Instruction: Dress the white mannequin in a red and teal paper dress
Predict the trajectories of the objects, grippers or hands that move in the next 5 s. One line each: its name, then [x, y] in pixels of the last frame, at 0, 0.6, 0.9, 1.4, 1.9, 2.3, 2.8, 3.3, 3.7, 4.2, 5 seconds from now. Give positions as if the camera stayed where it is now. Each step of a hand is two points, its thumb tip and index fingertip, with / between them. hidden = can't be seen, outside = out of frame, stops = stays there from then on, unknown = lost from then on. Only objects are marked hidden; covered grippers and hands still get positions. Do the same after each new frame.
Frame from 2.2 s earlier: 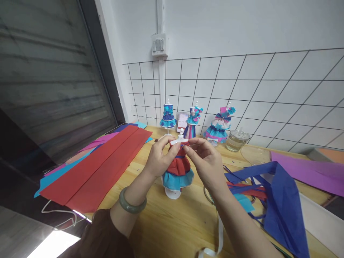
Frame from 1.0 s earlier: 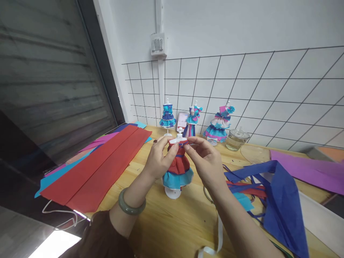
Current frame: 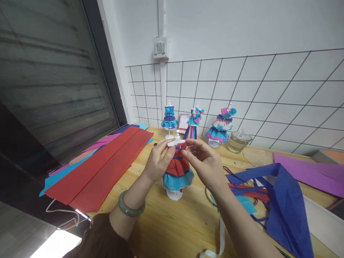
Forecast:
left hand: [174, 147]/[180, 141] [178, 148]/[174, 133] [175, 143]/[173, 130] [173, 141]/[177, 137] [174, 141]/[178, 138] stops
right hand: [183, 151]/[184, 142] [183, 152]/[183, 142] [186, 151]/[186, 139] [184, 155]/[178, 153] [183, 156]/[174, 149] [182, 152]/[180, 154] [182, 154]/[177, 155] [185, 155]/[178, 149] [181, 158]/[172, 150] [181, 158]/[175, 148] [178, 158]/[173, 150]

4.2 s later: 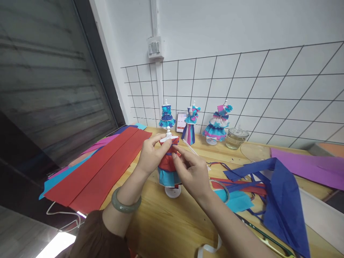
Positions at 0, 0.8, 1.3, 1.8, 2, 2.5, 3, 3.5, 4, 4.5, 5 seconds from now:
left hand: [172, 140]/[177, 136] [172, 140]/[176, 137] [174, 141]/[176, 138] [174, 140]/[183, 140] [174, 140]/[183, 141] [175, 147]/[179, 138] [171, 139]/[181, 138] [174, 134]/[171, 136] [181, 135]/[177, 140] [184, 137]/[183, 142] [176, 151]/[182, 137]
right hand: [176, 156]/[171, 146] [173, 156]/[169, 148] [181, 149]/[181, 148] [180, 148]/[182, 147] [180, 148]/[183, 147] [181, 146]/[180, 144] [194, 137]/[189, 140] [191, 140]/[185, 143] [177, 152]/[181, 136] [179, 151]/[184, 137] [180, 149]/[181, 142]

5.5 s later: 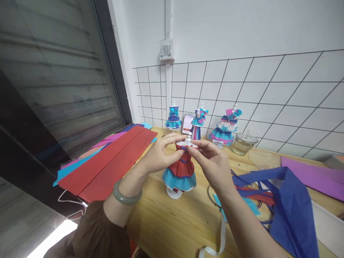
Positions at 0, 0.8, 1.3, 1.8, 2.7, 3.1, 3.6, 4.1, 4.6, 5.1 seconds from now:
white mannequin in red and teal paper dress: [181, 168] [181, 168] [194, 170] [199, 170] [196, 169] [197, 170] [200, 169] [200, 167] stops
left hand: [183, 153]/[191, 138] [185, 150]/[183, 122] [193, 151]/[195, 124] [193, 153]/[196, 147] [199, 149]/[201, 150] [201, 149]/[201, 147] [192, 149]/[198, 151] [188, 159]/[192, 155] [188, 171]/[193, 164] [186, 170]/[192, 159]
right hand: [189, 148]/[190, 143] [197, 144]/[194, 133] [209, 142]/[201, 147] [214, 139]/[206, 141] [209, 142]/[203, 144] [207, 146]/[201, 152] [212, 142]/[205, 146] [214, 140]/[206, 143] [212, 140]/[204, 138] [212, 140]/[203, 135]

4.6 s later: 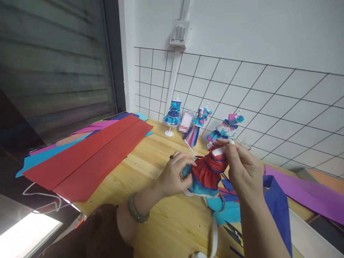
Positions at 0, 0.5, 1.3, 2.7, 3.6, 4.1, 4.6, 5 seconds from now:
white mannequin in red and teal paper dress: [207, 173] [207, 171] [207, 167] [195, 147] [195, 149] stops
left hand: [190, 174]/[197, 168] [189, 174]/[198, 163] [194, 165]/[194, 172] [163, 148]/[165, 155] [169, 151]/[169, 157] [170, 152]/[170, 156] [174, 155]/[169, 153] [172, 156]/[169, 156]
right hand: [227, 146]/[215, 142] [227, 146]/[215, 139] [236, 144]/[224, 140] [211, 119]/[204, 121] [208, 123]/[205, 123] [215, 137]/[214, 132] [220, 156]/[217, 157] [236, 183]/[237, 202]

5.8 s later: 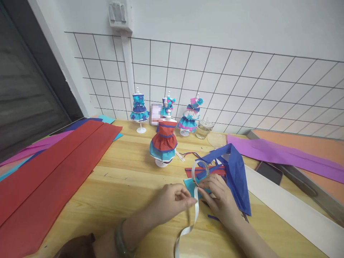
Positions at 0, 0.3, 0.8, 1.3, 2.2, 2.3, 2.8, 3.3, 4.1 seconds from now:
tape roll with trailing white strip: [200, 173] [197, 174] [207, 169] [209, 168] [190, 178] [188, 178] [153, 195] [82, 120] [113, 132]
left hand: [196, 201]/[192, 202] [201, 212]/[194, 217] [200, 223]/[193, 223] [200, 216]/[200, 212] [193, 194]/[190, 185] [190, 187]/[185, 190] [154, 196]/[150, 202] [89, 133]/[91, 129] [113, 141]/[110, 138]
right hand: [199, 189]/[198, 190] [199, 189]/[196, 188] [209, 180]/[203, 179] [209, 179]/[204, 178] [194, 194]/[187, 193] [194, 196]/[186, 191] [220, 174]/[213, 170] [230, 179]/[230, 172] [227, 177]/[224, 172]

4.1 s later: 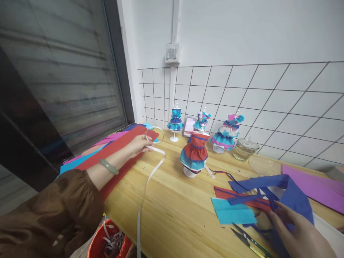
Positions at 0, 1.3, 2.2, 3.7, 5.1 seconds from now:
white mannequin in red and teal paper dress: [195, 153] [195, 153] [196, 153] [195, 152] [196, 162]
left hand: [155, 142]/[153, 140] [161, 152]/[159, 154] [205, 135]/[197, 116] [202, 137]/[194, 117] [195, 150]/[197, 121]
right hand: [271, 213]/[269, 207] [257, 209]/[254, 216] [253, 207]/[260, 228] [254, 206]/[259, 226] [244, 197]/[242, 212]

